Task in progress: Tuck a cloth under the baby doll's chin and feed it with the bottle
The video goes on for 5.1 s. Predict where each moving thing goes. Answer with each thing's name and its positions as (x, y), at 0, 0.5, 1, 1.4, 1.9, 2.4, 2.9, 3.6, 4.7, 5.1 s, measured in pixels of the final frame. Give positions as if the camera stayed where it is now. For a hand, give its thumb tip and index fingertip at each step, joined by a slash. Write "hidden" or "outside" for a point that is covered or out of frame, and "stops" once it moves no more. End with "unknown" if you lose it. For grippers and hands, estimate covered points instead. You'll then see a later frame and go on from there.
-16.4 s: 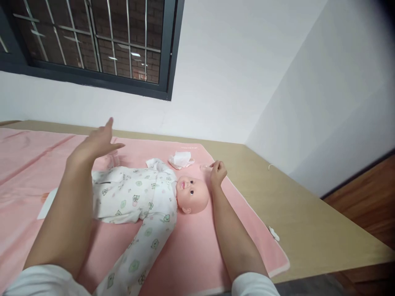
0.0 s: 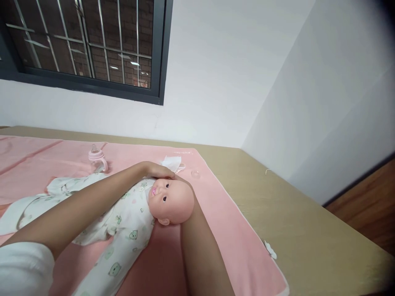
small white cloth: (172, 163) (172, 163) (172, 164) (173, 162) (120, 172) (99, 166) (88, 188) (123, 195) (138, 189) (140, 187)
left hand: (177, 184)/(178, 192) (177, 189)/(176, 196) (167, 166)/(171, 165) (157, 162)/(160, 162) (147, 166)/(156, 155) (142, 167)/(138, 167) (146, 185)/(138, 183) (156, 195)/(150, 193) (157, 184)/(168, 185) (159, 180)/(163, 185)

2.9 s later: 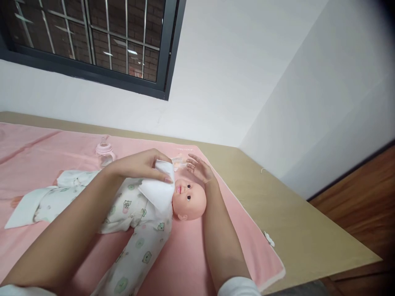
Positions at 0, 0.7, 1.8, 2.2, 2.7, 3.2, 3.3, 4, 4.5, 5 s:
small white cloth: (159, 187) (167, 192) (171, 186) (172, 184) (172, 194) (175, 190) (175, 189) (171, 184) (170, 195) (171, 194)
left hand: (173, 181)/(162, 179) (175, 191)/(169, 189) (173, 180)/(183, 181) (175, 176)/(178, 181) (175, 189)/(179, 195) (178, 186)/(180, 189) (179, 185)/(180, 188) (175, 177)/(176, 178) (174, 191)/(172, 193) (176, 192)/(173, 193)
right hand: (195, 157)/(189, 155) (186, 165)/(183, 163) stops

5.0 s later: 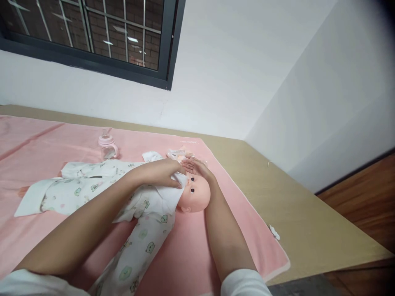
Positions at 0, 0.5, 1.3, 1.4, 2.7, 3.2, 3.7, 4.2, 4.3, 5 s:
small white cloth: (174, 187) (171, 185) (175, 179) (175, 178) (176, 182) (175, 180) (175, 186) (173, 185) (173, 184) (174, 179)
left hand: (180, 185)/(177, 186) (174, 179)/(169, 179) (176, 169)/(185, 171) (176, 169)/(185, 170) (179, 174)/(178, 178) (177, 172)/(176, 175) (179, 184)/(175, 182) (176, 180)/(174, 180) (176, 179)/(174, 179) (177, 172)/(183, 171)

